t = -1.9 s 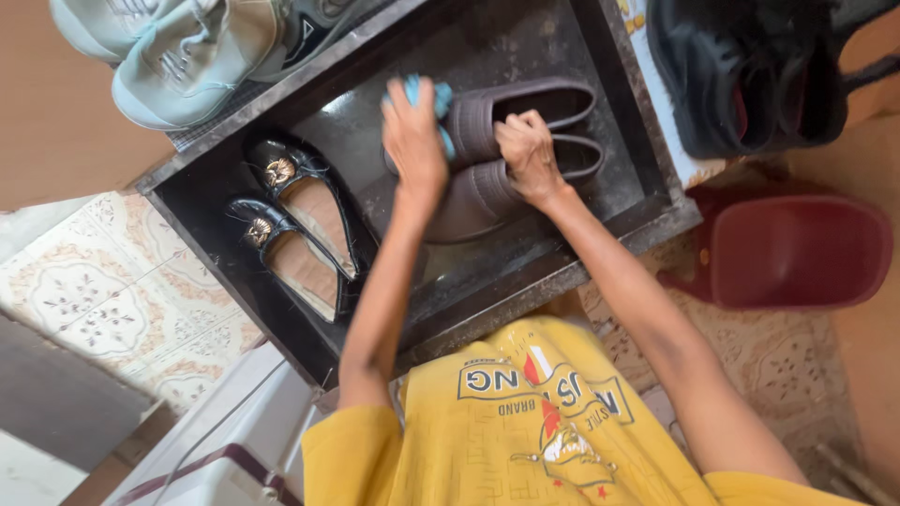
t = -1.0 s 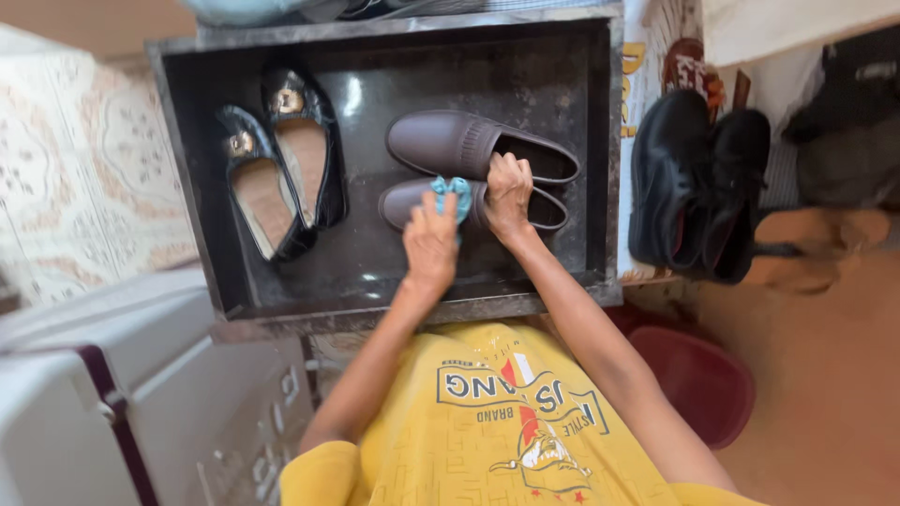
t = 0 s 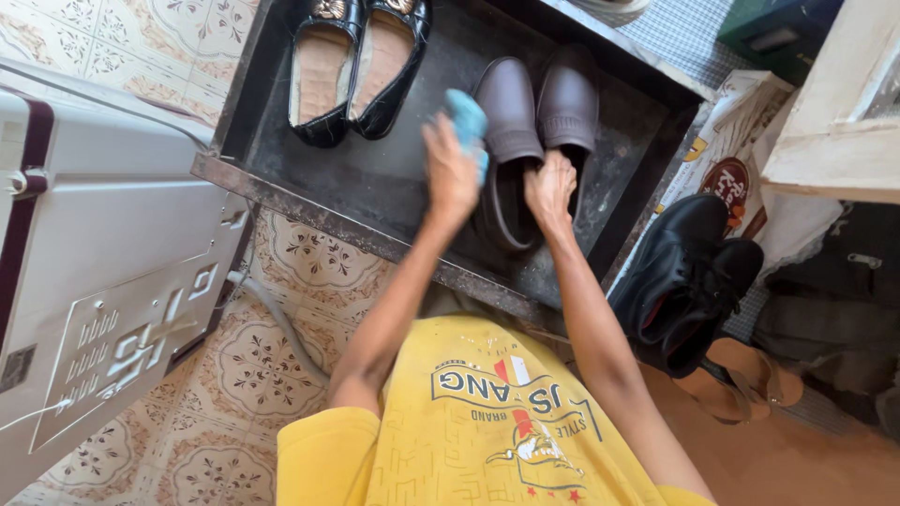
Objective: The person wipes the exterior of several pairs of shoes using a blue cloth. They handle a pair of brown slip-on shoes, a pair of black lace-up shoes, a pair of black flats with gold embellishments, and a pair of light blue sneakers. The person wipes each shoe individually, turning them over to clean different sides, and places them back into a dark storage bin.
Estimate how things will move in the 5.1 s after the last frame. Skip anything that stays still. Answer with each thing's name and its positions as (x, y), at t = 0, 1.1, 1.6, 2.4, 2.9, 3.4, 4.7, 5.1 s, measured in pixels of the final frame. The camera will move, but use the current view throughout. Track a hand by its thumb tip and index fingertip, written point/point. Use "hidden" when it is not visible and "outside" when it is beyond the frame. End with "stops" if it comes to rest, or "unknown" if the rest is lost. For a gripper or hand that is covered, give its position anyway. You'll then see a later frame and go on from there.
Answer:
blue cloth: (468, 124) (482, 87) (510, 103) (528, 142) (536, 70) (523, 132) (639, 87) (658, 92)
brown slip-on shoe: (568, 124) (579, 125) (577, 123) (567, 128) (560, 136) (561, 137) (617, 199) (623, 203)
brown slip-on shoe: (509, 148) (514, 139) (507, 128) (508, 134) (519, 152) (506, 143) (546, 110) (546, 110)
left hand: (476, 151)/(455, 122) (473, 106)/(467, 72) (535, 128)/(553, 106) (505, 143)/(535, 128) (525, 83)/(545, 61) (501, 134)/(532, 120) (660, 71)/(643, 80) (675, 113)/(658, 104)
right hand: (532, 169)/(547, 159) (536, 172)/(547, 168) (543, 168)/(547, 160) (535, 167)/(543, 157) (533, 171)/(542, 162) (534, 170)/(542, 165) (704, 223)/(671, 240) (711, 216)/(678, 233)

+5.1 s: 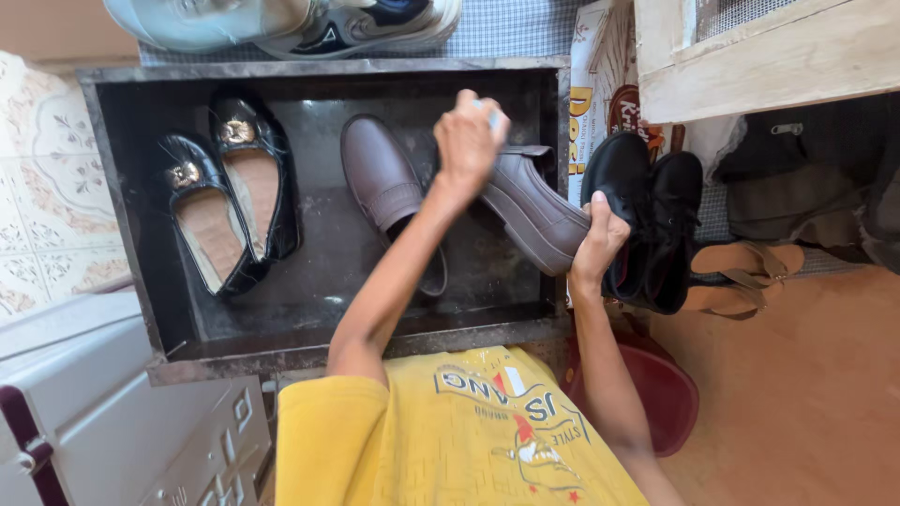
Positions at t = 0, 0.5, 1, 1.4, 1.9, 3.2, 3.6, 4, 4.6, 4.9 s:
blue cloth: (494, 121) (545, 228) (424, 170) (372, 122) (385, 189) (469, 216) (440, 190) (427, 163) (390, 176) (406, 188)
brown slip-on shoe: (532, 208) (495, 172) (482, 171) stops
brown slip-on shoe: (390, 197) (390, 197) (424, 225) (414, 221) (407, 211) (413, 192) (429, 210) (437, 223) (418, 207) (434, 208)
left hand: (518, 131)/(500, 130) (562, 241)/(550, 238) (416, 192)/(432, 172) (412, 175)/(419, 170) (416, 198)/(426, 183) (454, 226)/(459, 205) (428, 202)/(430, 179) (405, 167)/(408, 145) (387, 199)/(377, 167) (397, 223)/(397, 180)
right hand: (602, 200)/(584, 225) (575, 218)/(563, 237) (416, 299)/(414, 258) (427, 284)/(405, 255) (419, 283)/(412, 260) (498, 208)/(489, 232) (494, 213)/(495, 243) (492, 228)/(491, 248) (459, 249)/(469, 243) (453, 215)/(477, 196)

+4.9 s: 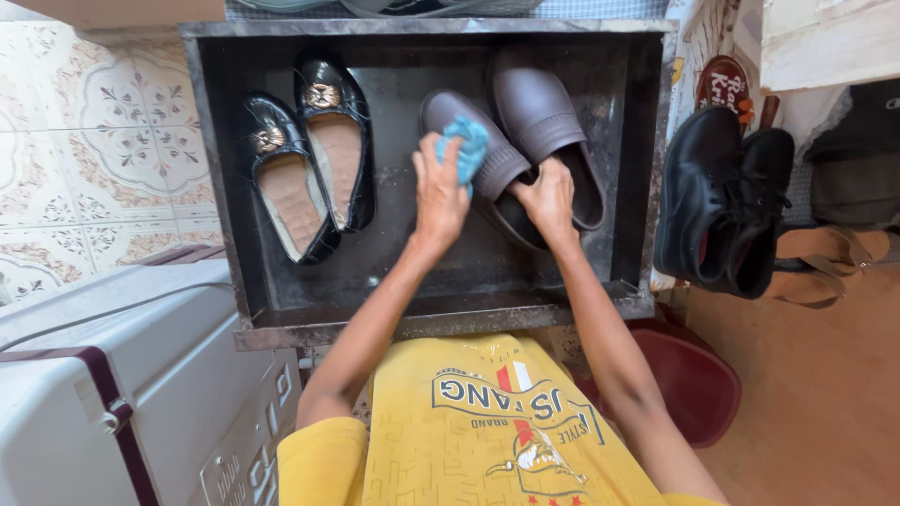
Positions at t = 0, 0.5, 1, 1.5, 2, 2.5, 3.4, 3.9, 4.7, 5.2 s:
blue cloth: (464, 146) (526, 104) (534, 108) (523, 109) (542, 103) (516, 97) (521, 122) (441, 109) (400, 166) (434, 221)
brown slip-on shoe: (548, 132) (546, 149) (547, 149) (538, 146) (531, 154) (514, 152) (515, 150) (505, 144) (518, 141) (508, 136)
brown slip-on shoe: (491, 169) (487, 180) (493, 185) (482, 185) (473, 194) (468, 202) (469, 206) (470, 202) (475, 187) (464, 179)
left hand: (452, 183)/(456, 137) (525, 98)/(539, 78) (526, 114)/(544, 91) (506, 120)/(527, 98) (532, 97)/(552, 76) (492, 99)/(525, 71) (501, 137)/(523, 111) (419, 139)/(426, 102) (413, 197)/(390, 157) (462, 240)/(431, 221)
right hand: (509, 178)/(535, 159) (528, 178)/(535, 179) (527, 173)/(536, 176) (522, 178)/(533, 179) (519, 183)/(531, 182) (507, 188)/(515, 176) (506, 191)/(514, 179) (505, 188)/(516, 173) (503, 178)/(511, 165) (501, 174)/(511, 158)

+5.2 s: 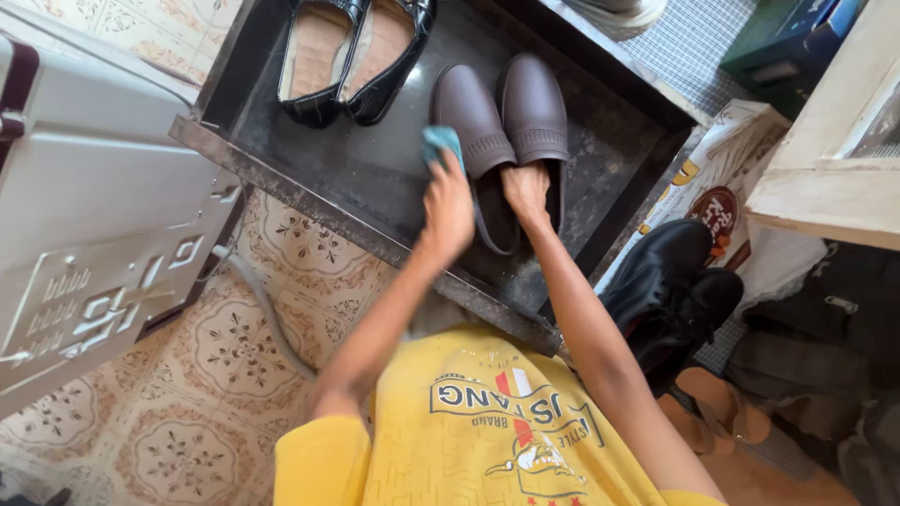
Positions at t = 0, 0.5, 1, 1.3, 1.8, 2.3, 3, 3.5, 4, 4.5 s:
blue cloth: (442, 146) (475, 108) (504, 85) (536, 97) (562, 103) (577, 93) (568, 167) (560, 139) (553, 78) (498, 126)
brown slip-on shoe: (536, 135) (546, 142) (535, 154) (533, 155) (528, 161) (527, 153) (527, 139) (520, 153) (523, 146) (521, 139)
brown slip-on shoe: (478, 148) (491, 168) (481, 163) (466, 154) (474, 167) (477, 162) (480, 164) (473, 162) (472, 157) (466, 154)
left hand: (453, 180)/(440, 144) (494, 145)/(476, 114) (481, 72)/(484, 60) (530, 115)/(535, 95) (557, 97)/(566, 80) (584, 82)/(592, 73) (586, 214)/(594, 203) (571, 126)/(571, 123) (555, 75)/(553, 56) (489, 142)/(486, 129)
right hand: (511, 162)/(525, 158) (512, 163)/(527, 163) (505, 173)/(518, 172) (512, 172)/(525, 170) (503, 177)/(512, 182) (508, 175)/(520, 170) (505, 168)/(519, 158) (499, 178)/(508, 172) (499, 175)/(507, 176) (502, 169)/(512, 175)

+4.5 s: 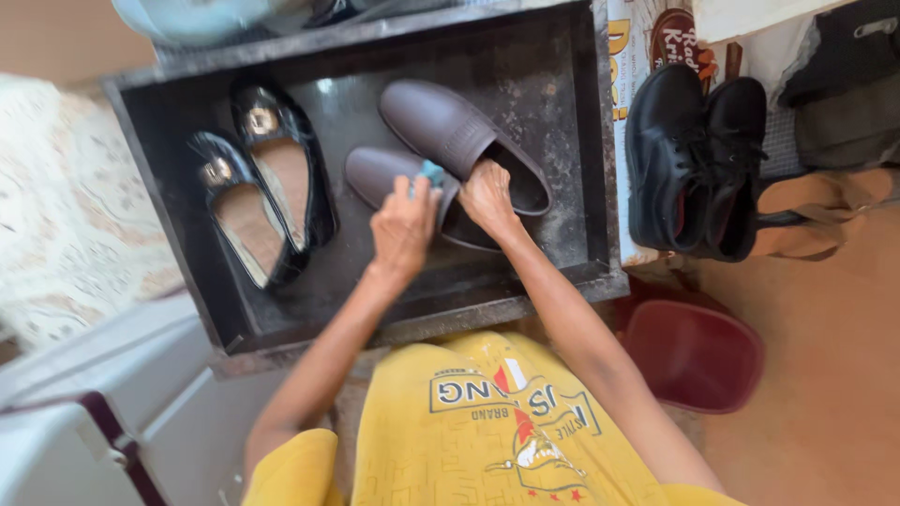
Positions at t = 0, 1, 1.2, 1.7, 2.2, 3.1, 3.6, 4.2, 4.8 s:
blue cloth: (429, 177) (303, 260) (246, 303) (163, 412) (359, 317) (410, 232) (438, 184) (516, 163) (454, 101)
brown slip-on shoe: (463, 142) (465, 145) (443, 148) (302, 180) (292, 212) stops
brown slip-on shoe: (429, 200) (413, 206) (388, 206) (230, 195) (225, 223) stops
pair of black flats with gold buckles: (262, 187) (267, 191) (244, 211) (91, 276) (420, 174) (701, 60) (672, 103) stops
black lace-up shoe: (667, 159) (667, 159) (667, 159) (667, 159) (667, 159) (706, 255) (522, 213) (415, 232) (413, 224)
black lace-up shoe: (731, 169) (731, 169) (731, 169) (731, 169) (731, 169) (795, 251) (589, 154) (456, 171) (465, 163)
left hand: (434, 195)/(423, 187) (286, 219)/(278, 217) (229, 259)/(229, 254) (132, 353)/(126, 354) (387, 262)/(377, 238) (722, 104)/(683, 109) (433, 141)/(426, 139) (515, 175)/(518, 154) (432, 122)/(457, 102)
right hand: (468, 183)/(479, 179) (454, 186)/(471, 178) (425, 192)/(442, 167) (255, 222)/(284, 189) (627, 221)/(638, 198) (794, 299)/(814, 300) (600, 243)/(613, 219) (472, 218)/(482, 202) (469, 217)/(478, 201)

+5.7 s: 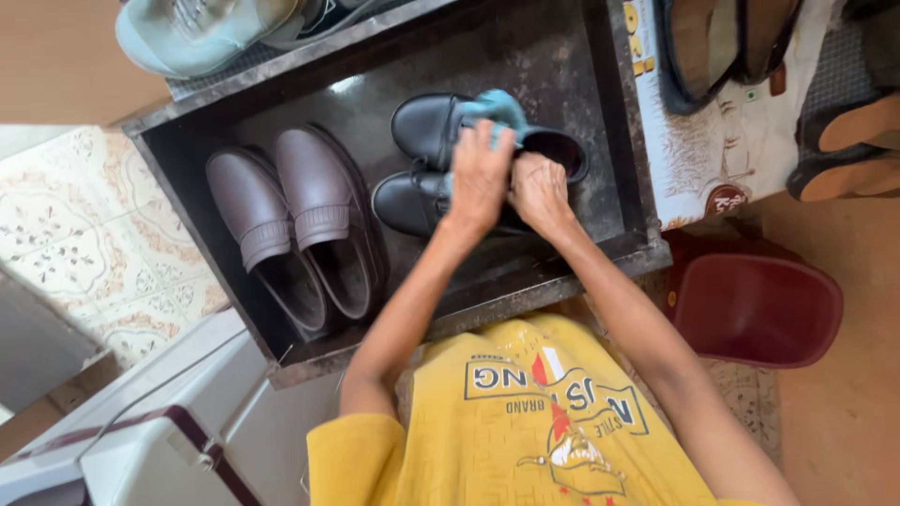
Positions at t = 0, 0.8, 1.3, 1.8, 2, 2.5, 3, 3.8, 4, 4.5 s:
blue cloth: (492, 117) (445, 88) (421, 127) (384, 184) (446, 231) (423, 175) (411, 155) (421, 138) (441, 128) (491, 182)
black lace-up shoe: (436, 205) (482, 165) (480, 163) (436, 170) (427, 181) (478, 214) (470, 194) (439, 189) (437, 176) (410, 160)
black lace-up shoe: (481, 138) (533, 110) (522, 107) (507, 114) stops
left hand: (483, 142)/(491, 120) (441, 128)/(440, 114) (451, 160)/(438, 130) (387, 192)/(378, 176) (469, 242)/(449, 242) (434, 153)/(425, 157) (448, 151)/(437, 153) (435, 126)/(411, 113) (456, 161)/(455, 145) (490, 178)/(489, 180)
right hand: (505, 186)/(511, 169) (524, 169)/(525, 147) (524, 162)/(526, 139) (502, 251)/(494, 230) (493, 238)/(502, 234) (534, 176)/(540, 214) (535, 177)/(538, 207) (449, 256)/(457, 239) (446, 251)/(456, 232) (434, 232)/(441, 223)

